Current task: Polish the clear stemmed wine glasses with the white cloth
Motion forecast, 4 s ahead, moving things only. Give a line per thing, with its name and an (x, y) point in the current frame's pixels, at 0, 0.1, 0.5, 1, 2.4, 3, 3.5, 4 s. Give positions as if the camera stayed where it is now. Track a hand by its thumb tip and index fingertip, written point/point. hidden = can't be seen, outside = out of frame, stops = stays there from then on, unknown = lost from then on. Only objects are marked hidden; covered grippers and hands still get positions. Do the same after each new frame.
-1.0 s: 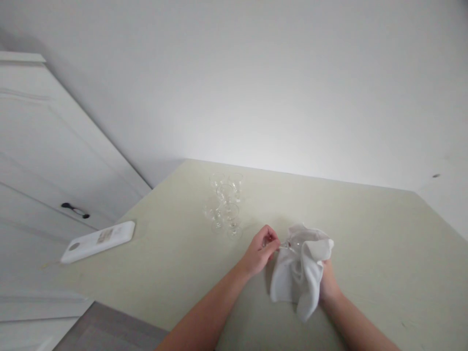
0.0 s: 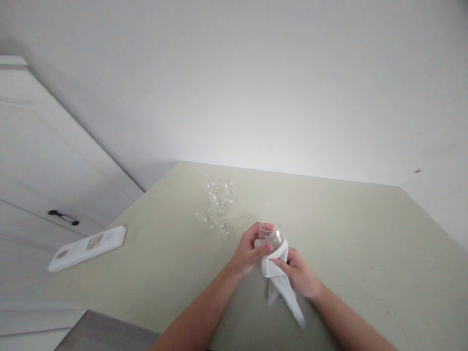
white cloth: (279, 275) (278, 274) (285, 290) (288, 294) hidden (290, 264) (292, 262) hidden
clear stemmed wine glass: (270, 241) (266, 238) (290, 212) (321, 213) stops
clear stemmed wine glass: (224, 221) (224, 221) (224, 221) (224, 221) (277, 243) (278, 238) (280, 235) (283, 234)
left hand: (272, 248)/(272, 231) (271, 245)/(268, 227) (305, 229)/(289, 202) (338, 224)/(319, 204) (265, 239)/(264, 243) (267, 235)/(266, 236) (267, 231)/(269, 233) (265, 225)/(271, 234)
right hand: (270, 259)/(267, 261) (271, 255)/(268, 257) (274, 255)/(267, 256) (275, 256)/(264, 250) unknown

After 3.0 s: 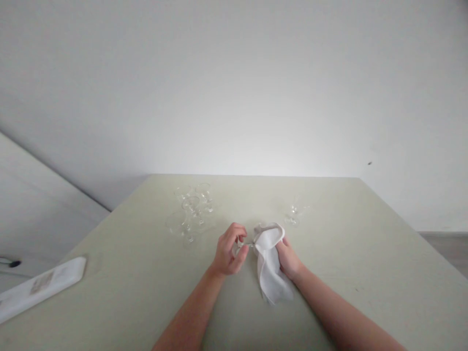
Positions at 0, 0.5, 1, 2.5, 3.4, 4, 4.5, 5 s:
white cloth: (271, 264) (273, 262) hidden (269, 270) (276, 276) (274, 278) (274, 276) (271, 259)
clear stemmed wine glass: (258, 241) (260, 238) (262, 236) (260, 244) (259, 249) (258, 251) (259, 248) (268, 239)
left hand: (246, 240)/(246, 241) (246, 236)/(249, 237) (244, 230)/(251, 238) (241, 226)/(247, 225) (242, 228)/(246, 237) (242, 229)/(245, 235) (244, 228)/(244, 234) (259, 236)/(253, 242)

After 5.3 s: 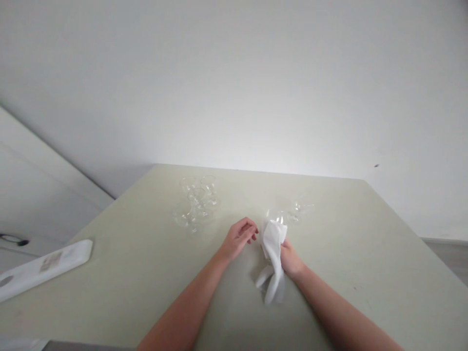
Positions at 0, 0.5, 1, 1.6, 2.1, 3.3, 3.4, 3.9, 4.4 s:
white cloth: (273, 255) (275, 272) (275, 274) (275, 276) (276, 277) (272, 266) stops
clear stemmed wine glass: (273, 224) (261, 238) (260, 236) (259, 236) (259, 236) (248, 230) stops
left hand: (257, 229)/(257, 234) (255, 234)/(265, 223) (256, 232)/(263, 221) (260, 238)/(262, 223) (256, 241)/(263, 224) (242, 223)/(248, 210) stops
right hand: (263, 241)/(265, 244) (258, 263)/(262, 279) (257, 258)/(262, 278) (255, 262)/(257, 273) (256, 264)/(258, 276) (258, 246)/(252, 247) stops

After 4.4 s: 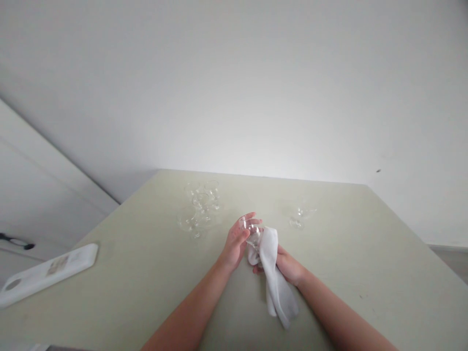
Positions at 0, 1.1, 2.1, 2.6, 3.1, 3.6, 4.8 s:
white cloth: (274, 274) (274, 278) (273, 282) (273, 284) (274, 284) (274, 287) (274, 289)
clear stemmed wine glass: (253, 235) (256, 236) (258, 238) (260, 239) (260, 239) (260, 242) (260, 244)
left hand: (249, 230)/(253, 215) (255, 235)/(256, 217) (261, 242)/(262, 221) (263, 243)/(263, 222) (263, 243)/(264, 223) (266, 246)/(267, 226) (267, 248)/(269, 228)
right hand: (259, 254)/(256, 251) (258, 250)/(254, 251) (257, 254)/(255, 264) stops

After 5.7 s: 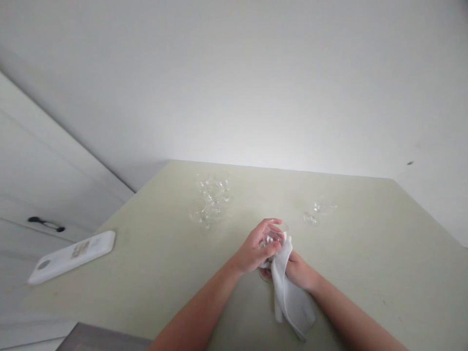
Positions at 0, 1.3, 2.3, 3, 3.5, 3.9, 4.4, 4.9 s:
left hand: (282, 245)/(283, 224) (282, 242)/(282, 225) (283, 243)/(282, 226) (284, 243)/(282, 226) (285, 245)/(282, 227) (289, 253)/(284, 229) (283, 245)/(281, 227) (284, 244)/(283, 228)
right hand: (267, 257)/(266, 260) (267, 259)/(264, 257) (268, 259)/(264, 261) (269, 258)/(264, 261) (268, 257)/(264, 260) (271, 260)/(263, 258) (271, 259)/(262, 259) (270, 260)/(259, 253)

